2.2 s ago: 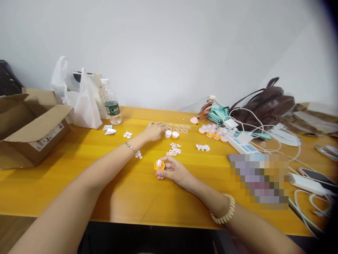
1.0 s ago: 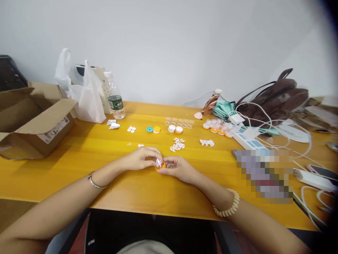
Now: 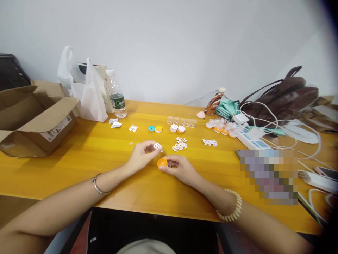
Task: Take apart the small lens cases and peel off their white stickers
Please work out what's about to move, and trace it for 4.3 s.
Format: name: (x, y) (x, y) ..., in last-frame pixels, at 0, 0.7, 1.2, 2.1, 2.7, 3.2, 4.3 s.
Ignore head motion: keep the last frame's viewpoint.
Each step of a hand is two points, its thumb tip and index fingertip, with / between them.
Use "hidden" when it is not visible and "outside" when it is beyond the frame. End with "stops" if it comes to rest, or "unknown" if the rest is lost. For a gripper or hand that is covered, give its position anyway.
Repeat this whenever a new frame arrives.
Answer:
white lens basket holder: (157, 147) (164, 154) (169, 153) (167, 155) (167, 152) (166, 151) (165, 149)
left hand: (161, 148)/(159, 149) (164, 158)/(164, 160) (168, 158)/(170, 160) (167, 153)/(166, 153) (166, 153)/(166, 151) (167, 157)/(169, 151) (168, 156)/(168, 151)
right hand: (160, 168)/(159, 164) (168, 158)/(167, 152) (171, 155)/(169, 152) (169, 157)/(166, 155) (167, 157)/(167, 152) (169, 155)/(167, 150) (170, 155)/(172, 155)

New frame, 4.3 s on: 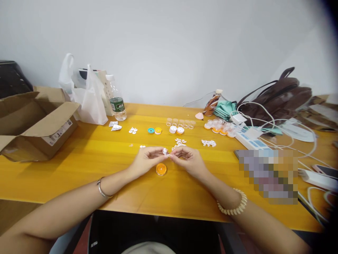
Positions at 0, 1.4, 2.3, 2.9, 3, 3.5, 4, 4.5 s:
white lens basket holder: (165, 151) (163, 149) (167, 157) (169, 159) (169, 159) (168, 154) (169, 155) (173, 148)
white perforated basket flap: (173, 152) (178, 141) hidden hidden hidden hidden hidden hidden
white perforated basket flap: hidden hidden hidden hidden hidden (165, 152) (165, 151) (159, 144)
left hand: (167, 158)/(167, 152) (163, 151)/(167, 151) (164, 158)/(161, 166) (163, 160)/(160, 167) (163, 160)/(160, 167) (164, 155)/(160, 163) (164, 156)/(160, 164) (158, 148)/(155, 155)
right hand: (170, 157)/(171, 156) (179, 144)/(178, 144) (169, 160)/(168, 158) (170, 154)/(172, 159) (170, 154)/(173, 159) (172, 152)/(171, 155) (168, 159)/(168, 154) (174, 148)/(176, 146)

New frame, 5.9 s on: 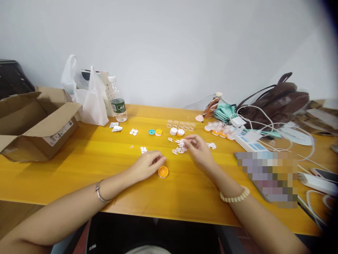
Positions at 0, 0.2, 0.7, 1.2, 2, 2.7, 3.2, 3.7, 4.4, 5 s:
orange lens case cap: (163, 171) (163, 171) (163, 171) (163, 171) (163, 171) (163, 170) (188, 134) stops
white lens basket holder: (182, 143) (206, 134) (209, 145) (208, 145) hidden hidden hidden hidden hidden hidden
left hand: (165, 159)/(160, 165) (165, 160)/(161, 166) (165, 158)/(161, 165) (167, 145)/(170, 139) (166, 166)/(168, 156) (161, 177)/(162, 167) (162, 177)/(164, 167) (162, 177)/(164, 167) (162, 180)/(167, 166) (162, 172)/(164, 169)
right hand: (185, 141)/(186, 140) (208, 132)/(207, 132) (209, 141)/(206, 143) (210, 140)/(206, 142) (191, 144)/(187, 143) (163, 176)/(167, 171) (187, 138)/(189, 136) (186, 135)/(190, 133) (162, 184)/(166, 166) (166, 175)/(166, 169)

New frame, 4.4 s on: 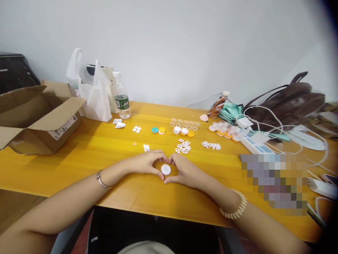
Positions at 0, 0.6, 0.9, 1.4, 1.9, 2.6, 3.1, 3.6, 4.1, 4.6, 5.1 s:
tiny white sticker: hidden hidden hidden hidden (165, 166) (148, 149) hidden hidden hidden hidden hidden
left hand: (165, 179)/(169, 165) (165, 170)/(167, 168) (166, 171)/(167, 167) (166, 171)/(167, 166) (166, 167)/(166, 166) (149, 147)/(148, 147) (156, 151)/(157, 153) (168, 169)/(172, 170) stops
right hand: (165, 183)/(169, 165) (169, 173)/(168, 167) stops

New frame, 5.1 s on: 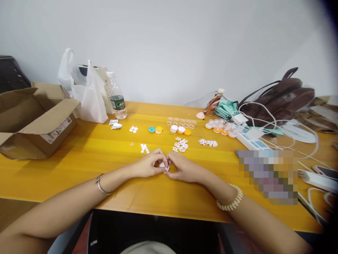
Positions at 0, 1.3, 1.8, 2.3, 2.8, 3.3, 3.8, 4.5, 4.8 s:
tiny white sticker: (166, 169) (147, 148) hidden hidden hidden hidden hidden hidden hidden
left hand: (166, 170)/(167, 168) (149, 148)/(149, 147) (164, 165)/(162, 165) (163, 165)/(164, 167) (163, 165)/(163, 165) (163, 165)/(164, 165) (166, 166)/(166, 165) (165, 155)/(164, 155) (142, 130)/(140, 131)

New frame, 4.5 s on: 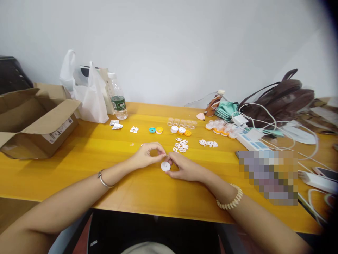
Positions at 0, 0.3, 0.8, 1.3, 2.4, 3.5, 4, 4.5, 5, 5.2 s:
white round cap insert: (166, 167) (165, 166) (165, 166) (165, 166) (167, 166) (160, 136) stops
small white round sticker: hidden hidden hidden hidden hidden (167, 167) (167, 167) (167, 169) (159, 144) (153, 135)
clear lens case with white cap: hidden hidden hidden hidden hidden hidden hidden (217, 124) (215, 123) (198, 131)
left hand: (165, 155)/(164, 155) (143, 131)/(141, 132) (131, 143)/(130, 144) (142, 138)/(141, 140) (166, 171)/(168, 163) (165, 152)/(166, 154) (168, 168)/(168, 167) (167, 170)/(168, 171) (159, 144)/(159, 145) (152, 135)/(152, 136)
right hand: (169, 171)/(167, 166) (169, 171)/(167, 166) (169, 172)/(167, 166) (169, 172)/(167, 166) (170, 175)/(167, 162) (169, 174)/(169, 164) (185, 147)/(185, 146) (211, 123)/(215, 121) (210, 122)/(215, 120) (199, 131)/(203, 127)

